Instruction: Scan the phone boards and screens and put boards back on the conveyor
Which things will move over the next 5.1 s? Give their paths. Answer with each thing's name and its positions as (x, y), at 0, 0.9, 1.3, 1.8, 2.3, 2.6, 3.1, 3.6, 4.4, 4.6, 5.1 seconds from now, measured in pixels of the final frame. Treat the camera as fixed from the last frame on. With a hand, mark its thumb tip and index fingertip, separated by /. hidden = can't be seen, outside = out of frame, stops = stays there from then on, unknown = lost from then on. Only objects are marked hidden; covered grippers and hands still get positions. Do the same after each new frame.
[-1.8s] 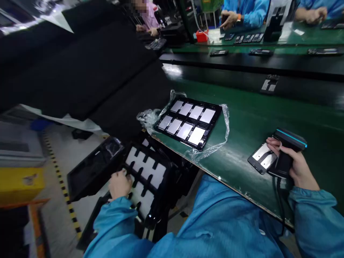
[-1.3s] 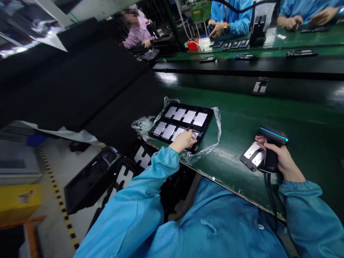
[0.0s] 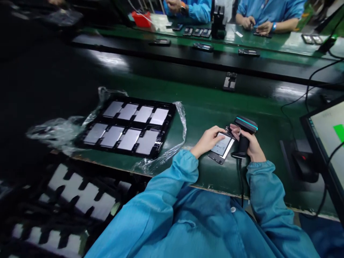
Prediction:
black barcode scanner: (245, 133) (270, 151) (262, 150) (244, 157) (238, 136) (240, 139) (242, 144) (252, 152) (246, 157) (246, 172) (229, 156)
open-backed black phone: (222, 147) (253, 117) (292, 101) stops
open-backed black phone: (230, 81) (230, 81) (239, 82) (222, 122) (232, 125) (236, 125) (237, 126) (239, 134) (219, 138) (210, 135) (219, 133)
flat silver battery: (221, 145) (254, 120) (292, 104) stops
left hand: (222, 135)/(225, 131) (251, 111)/(247, 101) (253, 82)/(248, 86) (217, 114)/(231, 114) (234, 124)/(236, 127) (237, 133)/(236, 129) (239, 127)/(231, 121) (230, 129)/(231, 127) (223, 126)/(227, 126) (222, 121)/(226, 124) (224, 123)/(221, 124)
right hand: (239, 132)/(235, 131) (267, 144)/(264, 141) (260, 147)/(254, 146) (236, 159)/(232, 166) (224, 143)/(235, 138) (227, 145)/(242, 136) (228, 151)/(244, 139) (235, 159)/(249, 144) (229, 162)/(236, 158) (234, 182)/(236, 182) (219, 163)/(223, 163)

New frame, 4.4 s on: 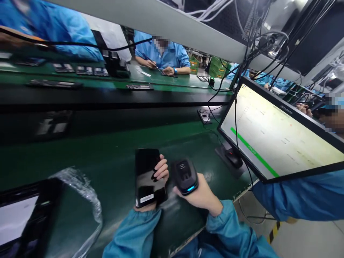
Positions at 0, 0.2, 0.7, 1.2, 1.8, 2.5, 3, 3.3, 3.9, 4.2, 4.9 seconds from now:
black barcode scanner: (185, 177) (190, 189) (170, 188) (149, 191) (158, 191) (137, 210) (150, 201) (173, 176) (173, 161) (173, 165) (173, 166)
open-backed black phone: (150, 177) (135, 182) (147, 173) (142, 174) (133, 175) (134, 173) (136, 170) (151, 173) (164, 184) stops
flat silver battery: (16, 219) (16, 219) (16, 219) (16, 219) (16, 219) (16, 219) (16, 219) (16, 219) outside outside (131, 157)
left hand: (149, 162)/(156, 158) (147, 157)/(154, 157) (149, 158)/(148, 160) unknown
right hand: (170, 195)/(176, 184) (182, 210)/(186, 207) (160, 205)/(166, 201) (143, 214)/(140, 200) (141, 219)/(146, 208) (128, 238)/(121, 219) (136, 222)/(136, 209) (161, 190)/(162, 184) (166, 166)/(163, 162) (165, 171)/(164, 169) (166, 175)/(164, 172)

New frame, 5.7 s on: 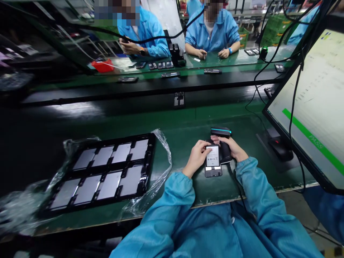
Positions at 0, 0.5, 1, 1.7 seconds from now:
black barcode scanner: (222, 140) (234, 148) (244, 145) (240, 146)
open-backed black phone: (213, 159) (216, 162) (220, 116) (230, 99)
open-backed black phone: (179, 100) (179, 100) (179, 100) (186, 95)
flat silver battery: (213, 156) (217, 163) (221, 117) (230, 101)
left hand: (211, 148)/(211, 145) (214, 170)/(203, 156) (217, 115)/(212, 111) (190, 96)/(187, 100)
right hand: (218, 138)/(214, 136) (226, 148)/(224, 143) (240, 141)/(237, 138) (235, 143)/(232, 142)

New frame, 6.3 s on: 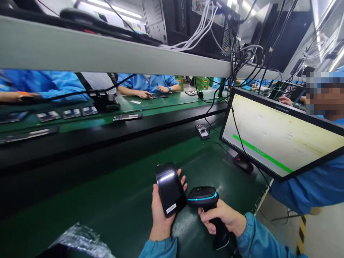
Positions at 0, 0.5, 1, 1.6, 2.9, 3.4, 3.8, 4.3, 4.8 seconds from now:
black barcode scanner: (206, 203) (199, 210) (182, 214) (161, 217) (177, 215) (158, 249) (161, 241) (165, 231) (182, 202)
open-backed black phone: (170, 189) (161, 194) (159, 197) (146, 199) (142, 208) (145, 207) (146, 207) (143, 205) (165, 226)
left hand: (158, 185)/(169, 172) (152, 184)/(168, 176) (161, 182)/(160, 182) (139, 191)/(151, 195) (141, 196)/(143, 197) (148, 193)/(138, 196) (147, 193)/(139, 195) (139, 196)/(126, 197) (162, 197)/(155, 189)
right hand: (203, 221)/(200, 215) (194, 237)/(194, 232) (174, 236)/(181, 225) (151, 244)/(154, 231) (161, 252)/(170, 249) outside unknown

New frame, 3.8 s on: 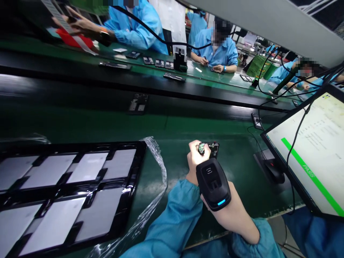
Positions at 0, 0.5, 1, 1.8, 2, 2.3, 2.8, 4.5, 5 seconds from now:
black barcode scanner: (214, 182) (216, 178) (224, 168) (225, 162) (222, 163) (223, 163) (233, 152) (247, 172) (241, 178)
open-backed black phone: (210, 155) (206, 152) (209, 175) (218, 178) (218, 178) (218, 178) (223, 176) (241, 114) (241, 114)
open-backed black phone: (138, 104) (138, 104) (138, 104) (138, 104) (138, 104) (138, 104) (138, 104) (177, 123) (218, 139)
flat silver battery: (89, 166) (89, 166) (94, 166) (103, 164) (195, 146) (202, 147) (226, 175) (242, 116) (242, 116)
left hand: (205, 146)/(200, 144) (200, 145)/(191, 140) (208, 155)/(205, 147) (124, 146)/(121, 141) (190, 139)/(188, 136) (197, 140)/(195, 133) (220, 172)/(217, 162) (162, 126)/(181, 121) (205, 137)/(208, 138)

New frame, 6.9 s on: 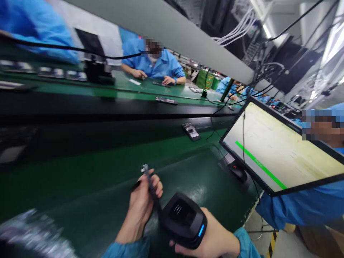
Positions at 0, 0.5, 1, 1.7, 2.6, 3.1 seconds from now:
black barcode scanner: (183, 220) (172, 208) (149, 209) (153, 210) (145, 249) (143, 246)
open-backed black phone: (152, 190) (152, 182) (146, 180) (137, 186) (141, 193) (141, 192)
left hand: (149, 172)/(158, 170) (144, 170)/(146, 177) (127, 175)/(137, 184) (124, 179)/(126, 189) (132, 186)/(124, 187) (132, 186)/(122, 186)
right hand: outside/(172, 236) (164, 227)/(165, 219) (142, 230)/(136, 219) (140, 235)/(141, 221) outside/(135, 256) outside

